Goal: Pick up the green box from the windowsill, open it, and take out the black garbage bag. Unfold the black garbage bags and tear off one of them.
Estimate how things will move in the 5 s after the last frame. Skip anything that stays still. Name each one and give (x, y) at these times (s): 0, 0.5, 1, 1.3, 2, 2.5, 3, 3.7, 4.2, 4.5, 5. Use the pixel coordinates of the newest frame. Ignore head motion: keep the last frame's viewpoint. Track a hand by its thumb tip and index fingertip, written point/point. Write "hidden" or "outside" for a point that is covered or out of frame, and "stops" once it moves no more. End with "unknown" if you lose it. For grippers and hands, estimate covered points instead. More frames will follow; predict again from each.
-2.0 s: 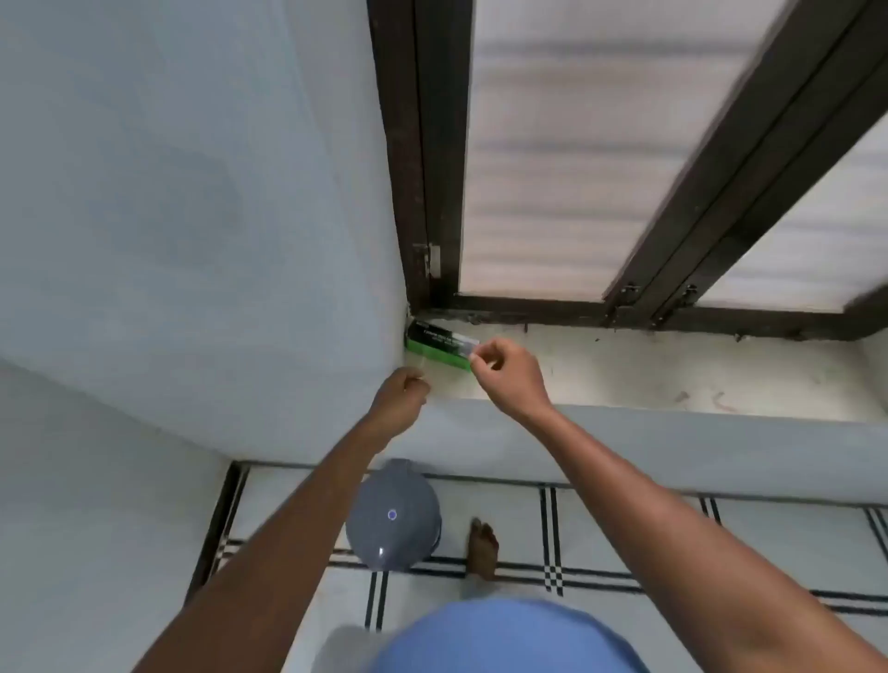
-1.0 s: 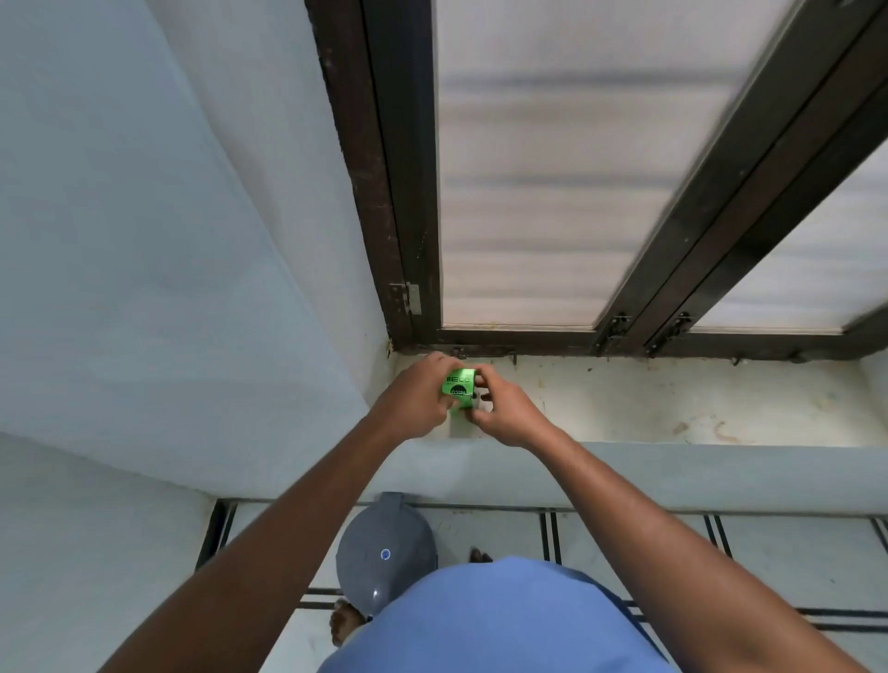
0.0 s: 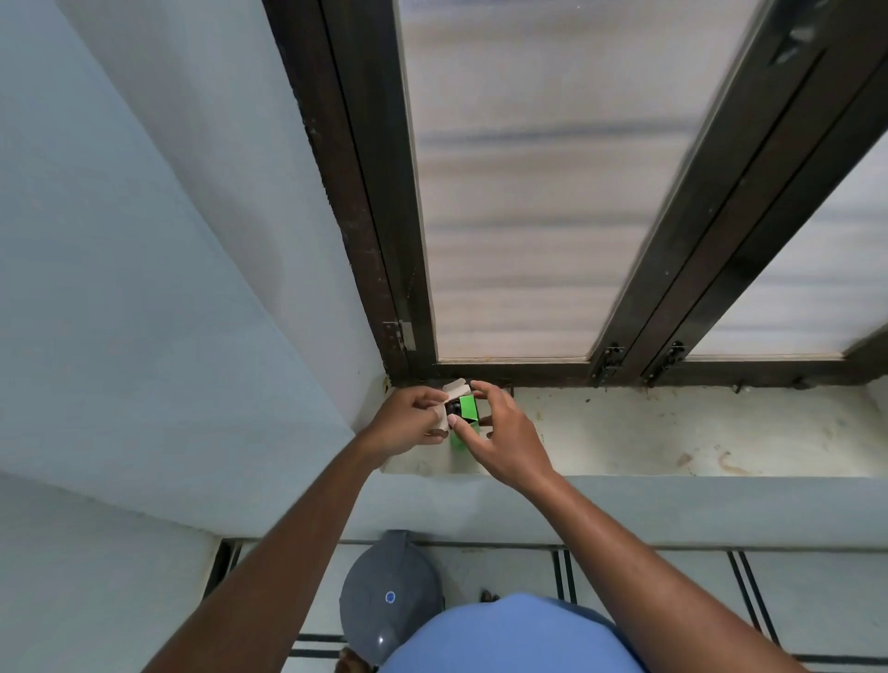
green cardboard box: (465, 415) (462, 425) (470, 426) (473, 429) (451, 414) (491, 418) stops
roll of black garbage bags: (454, 408) (466, 411) (470, 411) (458, 412) (429, 377) (471, 393) (445, 396) (444, 399) (456, 375) (461, 366) (463, 374)
left hand: (435, 417)/(450, 402) (447, 417)/(448, 410) (463, 405)/(459, 396) (460, 420)/(450, 419) (406, 345)/(404, 347) (443, 346)/(460, 348) (444, 370)/(447, 371) (439, 388)/(436, 392) (444, 345)/(428, 322) (445, 352)/(416, 374) (440, 362)/(445, 371)
right hand: (452, 417)/(472, 379) (484, 398)/(477, 394) (457, 430)/(467, 404) (452, 437)/(459, 406) (447, 418)/(469, 373) (488, 390)/(453, 411) (444, 425)/(457, 378) (456, 420)/(462, 402) (439, 440)/(433, 411) (467, 371)/(435, 390) (475, 373)/(440, 390)

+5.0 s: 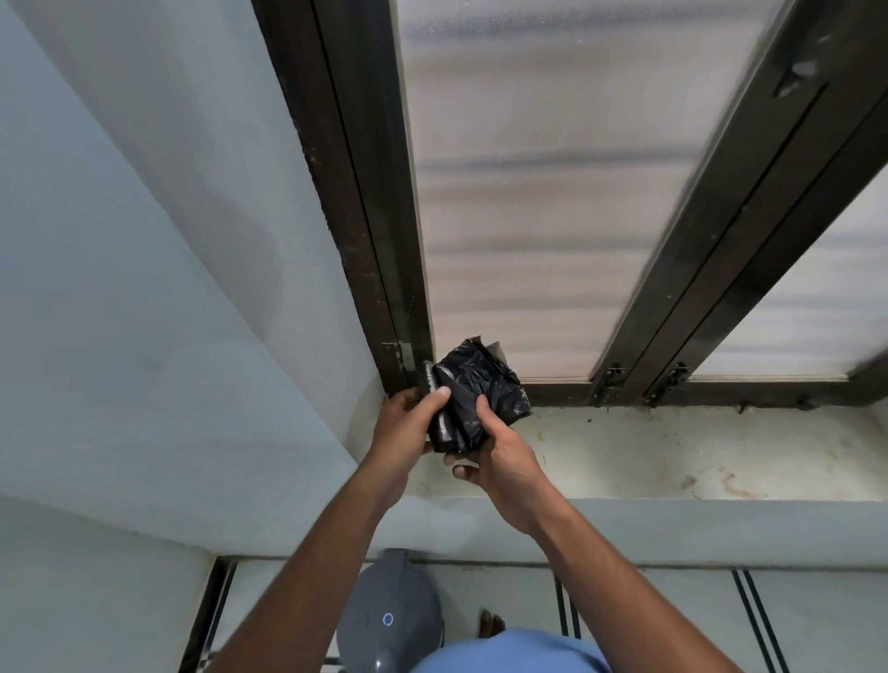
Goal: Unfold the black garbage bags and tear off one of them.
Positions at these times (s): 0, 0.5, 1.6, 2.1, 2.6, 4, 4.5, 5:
roll of black garbage bags: (463, 398) (428, 425) (422, 431) (424, 421) (417, 420) (446, 417) (455, 427) (407, 412)
left hand: (440, 386)/(446, 395) (430, 389)/(433, 390) (433, 395)/(435, 391) (417, 387)/(434, 390) (409, 394)/(424, 396) (430, 421)/(432, 406) (442, 425)/(448, 433) (422, 402)/(432, 401)
right hand: (476, 398)/(440, 414) (517, 403)/(485, 415) (487, 432)/(481, 433) (458, 448)/(471, 460) (483, 446)/(493, 462) (450, 457)/(452, 463) (448, 462)/(455, 474) (464, 453)/(472, 475)

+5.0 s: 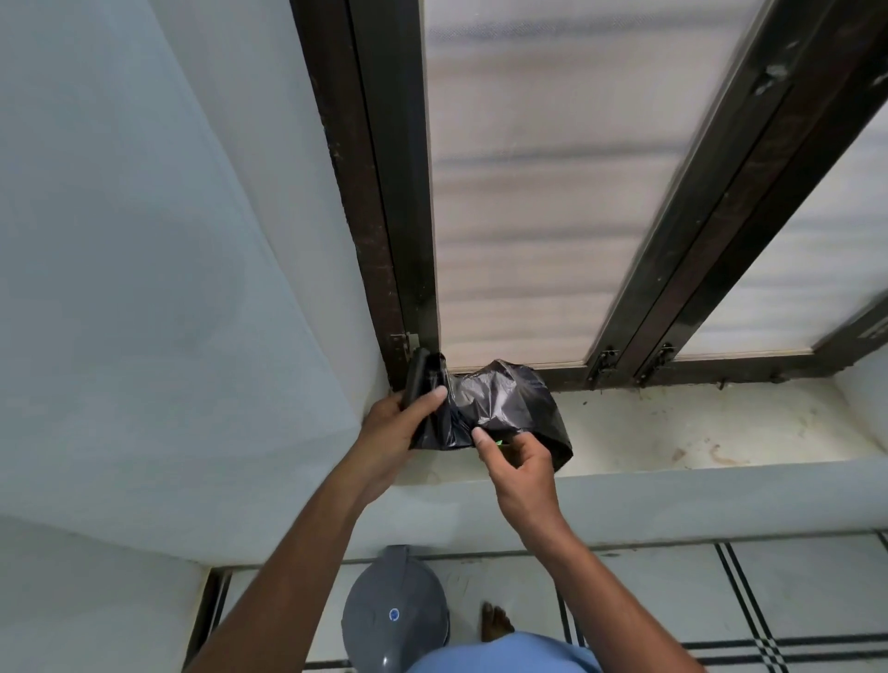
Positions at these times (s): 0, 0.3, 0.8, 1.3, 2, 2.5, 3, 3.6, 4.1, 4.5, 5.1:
roll of black garbage bags: (423, 397) (418, 401) (430, 414) (417, 415) (422, 430) (432, 443) (421, 447) (415, 429) (414, 354) (416, 353) (425, 361)
left hand: (439, 386)/(446, 386) (427, 388)/(429, 380) (428, 408)/(441, 405) (411, 386)/(432, 397) (432, 399)/(438, 392) (441, 414)/(444, 410) (451, 395)/(457, 393) (447, 361)/(445, 375) (444, 305)/(439, 338) (445, 306)/(445, 336) (450, 291)/(451, 320)
right hand: (479, 434)/(488, 453) (500, 434)/(503, 450) (493, 419)/(481, 459) (478, 374)/(485, 390) (489, 375)/(491, 378) (476, 379)/(500, 398) (477, 380)/(487, 402) (470, 369)/(481, 393) (467, 311)/(470, 329) (471, 312)/(475, 333) (493, 320)/(497, 334)

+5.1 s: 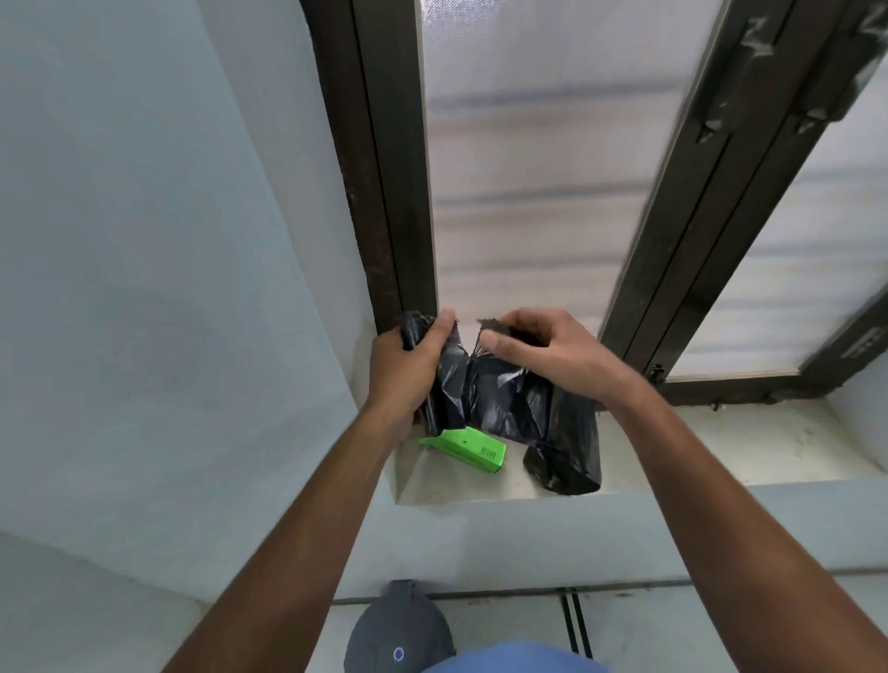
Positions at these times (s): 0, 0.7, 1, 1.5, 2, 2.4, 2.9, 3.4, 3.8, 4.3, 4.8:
roll of black garbage bags: (426, 372) (437, 396) (438, 405) (433, 403) (426, 400) (411, 393) (414, 396) (430, 411) (423, 406) (420, 412) (410, 394)
single black garbage bag: (544, 412) (569, 419) (573, 425) (573, 432) (540, 407) (536, 403) (549, 416) (541, 419) (573, 417) (542, 427) (546, 440)
left hand: (448, 309)/(450, 336) (463, 332)/(462, 362) (474, 383)/(474, 374) (472, 374)/(469, 372) (458, 366)/(454, 368) (435, 355)/(438, 367) (435, 350)/(439, 363) (473, 399)/(472, 389) (455, 393)/(457, 391) (466, 384)/(457, 401) (427, 357)/(438, 368)
right hand: (486, 334)/(491, 347) (502, 369)/(512, 358) (499, 370)/(524, 388) (481, 368)/(490, 383) (475, 362)/(482, 380) (487, 342)/(486, 364) (478, 380)/(484, 384) (479, 385)/(491, 401) (529, 352)/(528, 365) (484, 354)/(504, 384) (476, 372)/(480, 404)

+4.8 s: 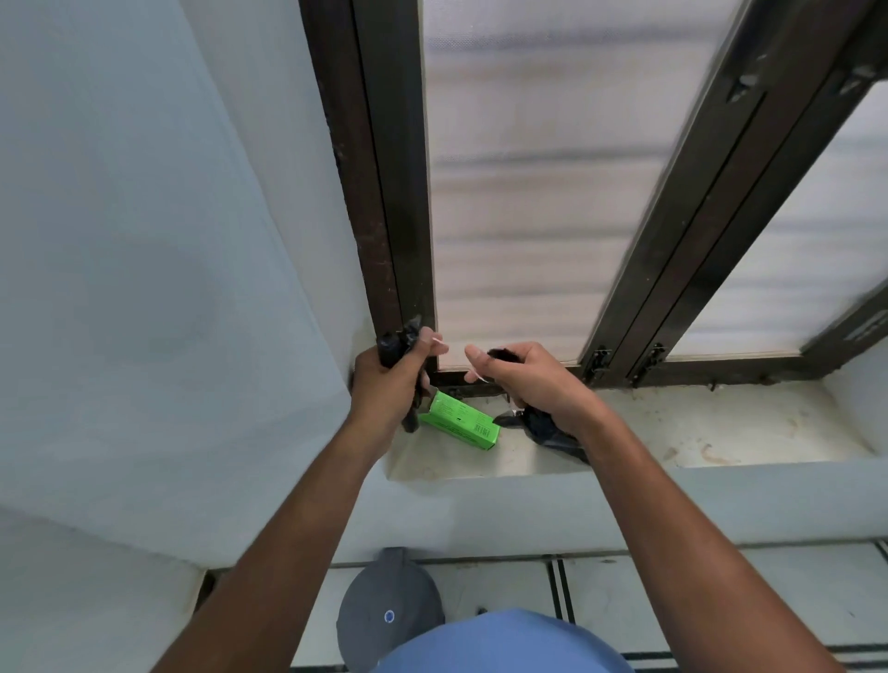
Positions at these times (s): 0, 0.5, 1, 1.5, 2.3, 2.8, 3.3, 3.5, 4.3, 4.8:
roll of black garbage bags: (404, 372) (425, 404) (420, 409) (420, 382) (461, 374) (464, 393) (463, 404) (471, 413) (477, 414) (463, 407)
single black garbage bag: (544, 422) (525, 425) (548, 421) (547, 418) (572, 405) (544, 422) (577, 401) (567, 398) (544, 454) (544, 454)
left hand: (421, 334)/(433, 345) (461, 364)/(465, 380) (446, 370)/(451, 390) (440, 337)/(450, 355) (443, 356)/(449, 362) (455, 376)/(441, 389) (444, 407)/(437, 406) (450, 416)/(445, 417) (471, 439)/(459, 396) (445, 422)/(447, 393)
right hand: (473, 350)/(477, 383) (457, 347)/(479, 379) (450, 346)/(461, 383) (476, 348)/(498, 372) (483, 391)/(483, 385) (487, 401)/(492, 401) (539, 411)/(531, 365) (535, 433)/(548, 388) (506, 423)/(489, 402) (505, 394)/(480, 384)

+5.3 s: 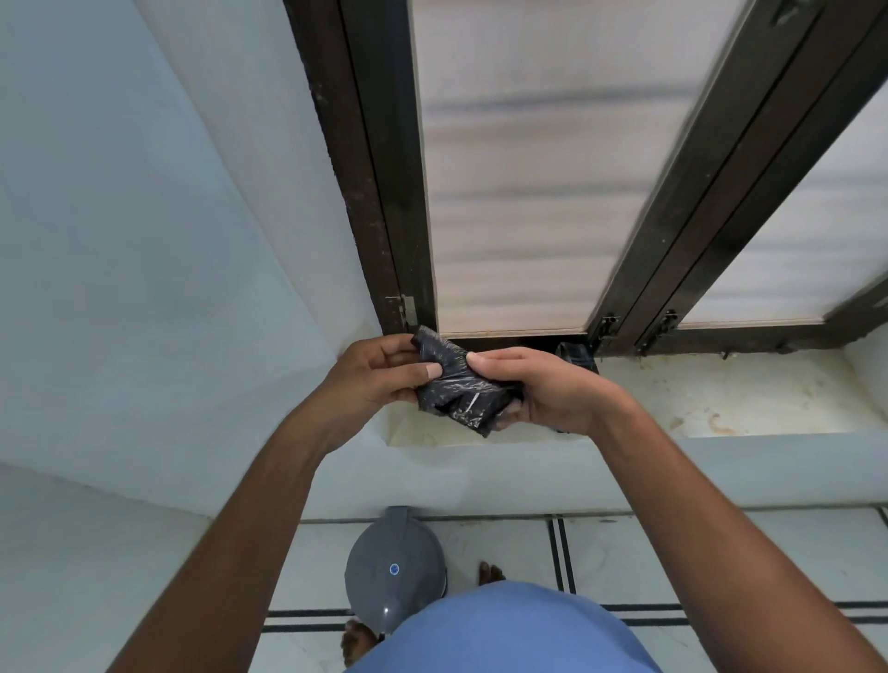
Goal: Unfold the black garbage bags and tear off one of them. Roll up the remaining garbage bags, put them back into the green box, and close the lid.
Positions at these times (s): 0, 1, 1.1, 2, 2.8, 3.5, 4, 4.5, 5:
green cardboard box: (467, 395) (467, 395) (467, 395) (467, 395) (467, 395) (467, 395) (467, 395) (411, 357) (436, 361)
roll of black garbage bags: (461, 382) (455, 391) (459, 391) (457, 370) (441, 394) (422, 417) (389, 426) (369, 440) (389, 419)
left hand: (431, 371)/(439, 349) (440, 392)/(442, 361) (439, 389)/(441, 359) (427, 340)/(436, 362) (469, 402)/(460, 373) (447, 364)/(479, 398) (401, 375)/(405, 426) (358, 396)/(376, 446) (382, 373)/(393, 421)
right hand: (465, 361)/(451, 385) (455, 362)/(462, 395) (457, 362)/(457, 397) (471, 377)/(487, 400) (474, 378)/(467, 378) (471, 393)/(452, 380) (459, 382)/(458, 359) (425, 373)/(423, 333) (415, 368)/(432, 339)

